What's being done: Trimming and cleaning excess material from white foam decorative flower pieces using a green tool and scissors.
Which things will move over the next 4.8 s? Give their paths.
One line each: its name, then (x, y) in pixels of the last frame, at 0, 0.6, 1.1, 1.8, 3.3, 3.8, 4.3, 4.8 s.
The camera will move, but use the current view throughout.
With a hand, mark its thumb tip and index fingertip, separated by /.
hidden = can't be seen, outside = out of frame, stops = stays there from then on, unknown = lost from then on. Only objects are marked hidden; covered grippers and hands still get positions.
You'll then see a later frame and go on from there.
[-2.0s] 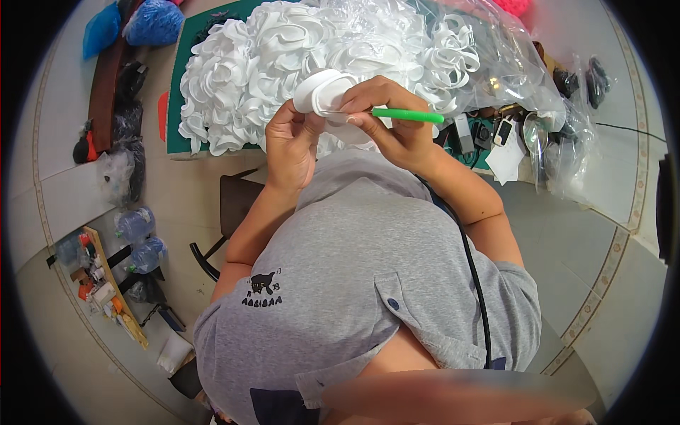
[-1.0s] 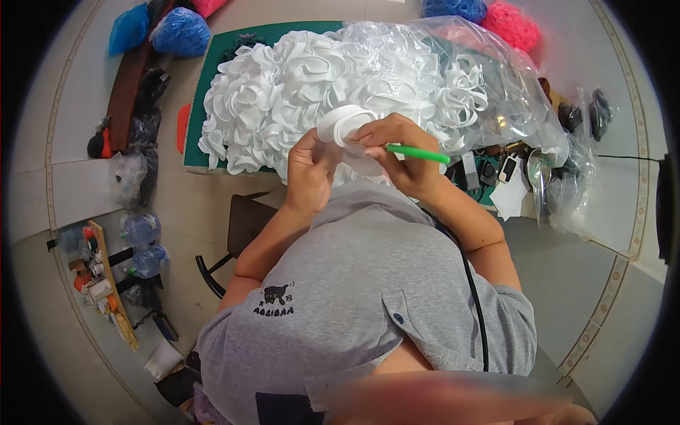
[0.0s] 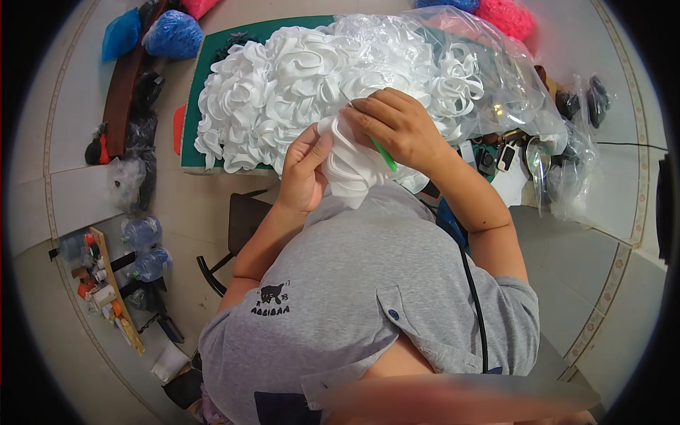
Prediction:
green-handled trimming tool: (382, 153) (383, 162) (388, 164) (380, 166) (398, 144) (389, 152) (371, 165) (436, 132)
white foam cutout bunch: (352, 159) (346, 173) (337, 174) (335, 182) (311, 164) (306, 147) (303, 156) (294, 157)
left hand: (325, 134)/(340, 122) (321, 134)/(344, 125) (313, 137)/(341, 134) (319, 140)/(344, 142) (333, 159)/(336, 135) (273, 112)/(299, 106) (258, 142)/(280, 118) (242, 136)/(264, 113)
right hand: (359, 129)/(349, 113) (364, 142)/(347, 123) (363, 146)/(345, 125) (354, 149)/(337, 133) (353, 128)/(350, 119) (351, 154)/(357, 153) (344, 161)/(345, 156) (393, 114)/(391, 112)

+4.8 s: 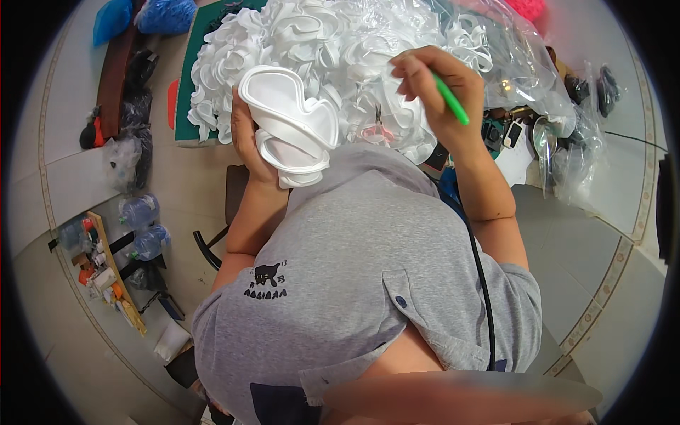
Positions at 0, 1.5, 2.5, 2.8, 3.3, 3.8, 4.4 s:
green-handled trimming tool: (447, 97) (407, 98) (434, 93) (412, 118) (381, 134) (395, 125) (461, 40)
white foam cutout bunch: (289, 122) (304, 130) (339, 98) (334, 88) (325, 79) (332, 88) (378, 84)
left hand: (231, 101)/(255, 76) (261, 137)/(263, 113) (316, 98)/(323, 82) (317, 93)/(321, 79) (312, 93)/(309, 82) (328, 98)/(327, 89) (348, 116)/(362, 103)
right hand: (401, 75)/(397, 73) (365, 91)/(356, 107) (390, 76)/(368, 58) (358, 108)/(361, 98) (348, 113)/(346, 98) (367, 100)/(359, 91) (432, 35)/(417, 35)

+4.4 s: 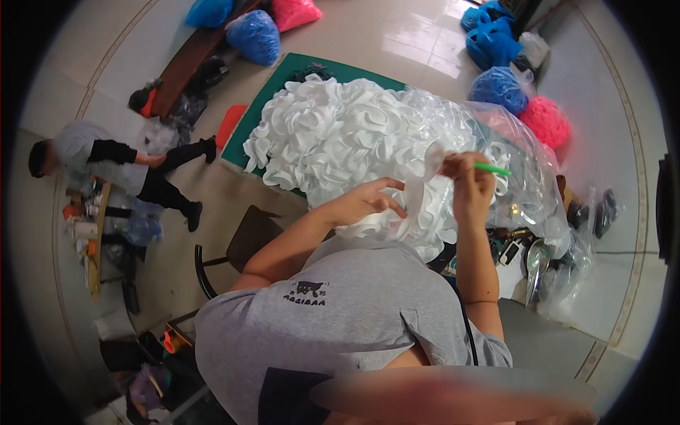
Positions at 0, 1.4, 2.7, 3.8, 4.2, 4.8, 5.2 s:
green-handled trimming tool: (489, 168) (446, 219) (455, 228) (455, 194) (537, 173) (428, 179) (451, 200)
white foam looped piece: hidden (388, 237) (411, 184) (403, 191) (324, 170) (369, 171) (401, 171)
left hand: (394, 203)/(404, 197) (386, 243)/(398, 222) (394, 183)/(398, 175) (388, 182)/(389, 167) (314, 163)/(312, 153) (347, 162)/(360, 158) (395, 175)/(400, 158)
right hand: (470, 161)/(460, 158) (432, 213)/(435, 201) (421, 210)/(425, 203) (463, 217)/(458, 217) (510, 179)/(501, 180) (403, 192)/(405, 190) (423, 184)/(422, 180)

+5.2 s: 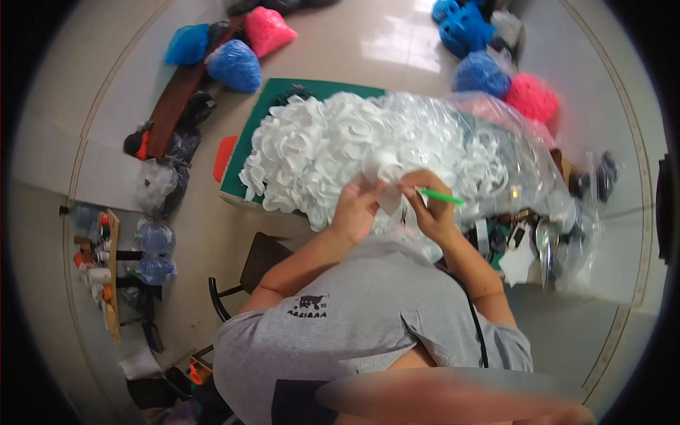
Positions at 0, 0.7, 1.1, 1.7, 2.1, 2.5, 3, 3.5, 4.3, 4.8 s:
green-handled trimming tool: (439, 197) (419, 206) (498, 158) (487, 168) (454, 165) (445, 203) (431, 221) (426, 210) (436, 186) (452, 191)
white foam looped piece: (386, 177) (380, 174) (416, 179) (410, 183) (389, 187) (406, 190) (403, 199) (379, 185) (369, 185) (383, 174)
left hand: (380, 182)/(383, 165) (376, 187)/(377, 172) (348, 207)/(366, 197) (364, 201)/(378, 190) (355, 178)/(378, 174) (394, 200)/(398, 174) (383, 185)/(390, 186) (365, 169)/(365, 170) (352, 161)/(362, 161) (341, 153)/(356, 152)
right hand: (409, 186)/(407, 183) (404, 194)/(403, 186) (474, 145)/(467, 143) (472, 151)/(465, 150) (442, 164)/(435, 163) (427, 192)/(427, 182) (420, 204)/(420, 198) (401, 201)/(401, 192) (418, 177)/(416, 184) (426, 183)/(432, 184)

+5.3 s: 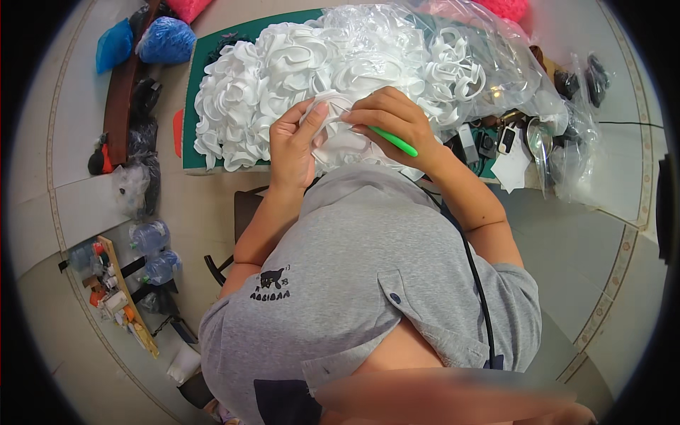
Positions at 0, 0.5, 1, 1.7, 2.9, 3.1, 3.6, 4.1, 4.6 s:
green-handled trimming tool: (392, 140) (414, 77) (474, 118) (522, 73) (375, 144) (377, 145) (381, 149) (434, 114) (500, 148)
small pink scissors: (370, 146) (370, 146) (370, 146) (370, 146) hidden hidden (368, 145) (405, 105) (488, 133)
white foam looped piece: (335, 122) (351, 127) (408, 79) hidden hidden hidden hidden hidden hidden
white foam looped piece: hidden hidden hidden hidden hidden hidden (300, 87) (299, 111) (247, 51)
left hand: (320, 109)/(324, 98) (320, 129)/(334, 99) (313, 117)/(323, 98) (292, 102)/(294, 86) (318, 135)/(309, 137) (313, 128)/(307, 129) (301, 94)/(288, 90) (286, 108)/(292, 100) (203, 64)/(223, 34)
right hand: (359, 128)/(351, 116) (390, 82)/(377, 87) (462, 70)/(472, 69) (516, 56)/(519, 57) (368, 132)/(365, 129) (367, 134)/(369, 132) (370, 135)/(371, 132) (428, 105)/(431, 96) (498, 143)/(500, 143)

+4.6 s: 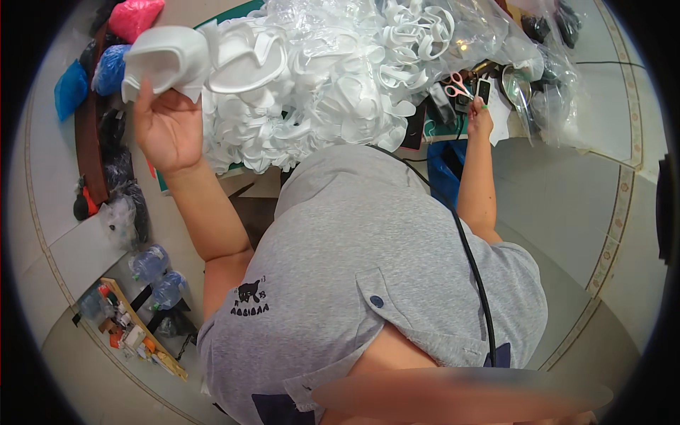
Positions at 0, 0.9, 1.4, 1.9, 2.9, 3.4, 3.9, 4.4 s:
green-handled trimming tool: (477, 102) (389, 90) (359, 95) (349, 95) (335, 99) (319, 125) (461, 26) (351, 56)
white foam looped piece: (181, 64) (298, 91) (289, 91) (286, 88) (281, 94) (279, 94) (314, 84) (308, 105)
left hand: (139, 93)/(153, 55) (272, 104)/(298, 85) (272, 105)/(290, 82) (269, 106)/(282, 85) (267, 106)/(289, 86) (265, 109)/(272, 92) (245, 117)/(262, 102) (302, 107)/(318, 106)
right hand: (474, 98)/(476, 97) (347, 88)/(342, 83) (310, 103)/(309, 94) (303, 107)/(300, 97) (295, 105)/(294, 95) (305, 109)/(294, 95) (426, 10)/(417, 9) (323, 68)/(314, 77)

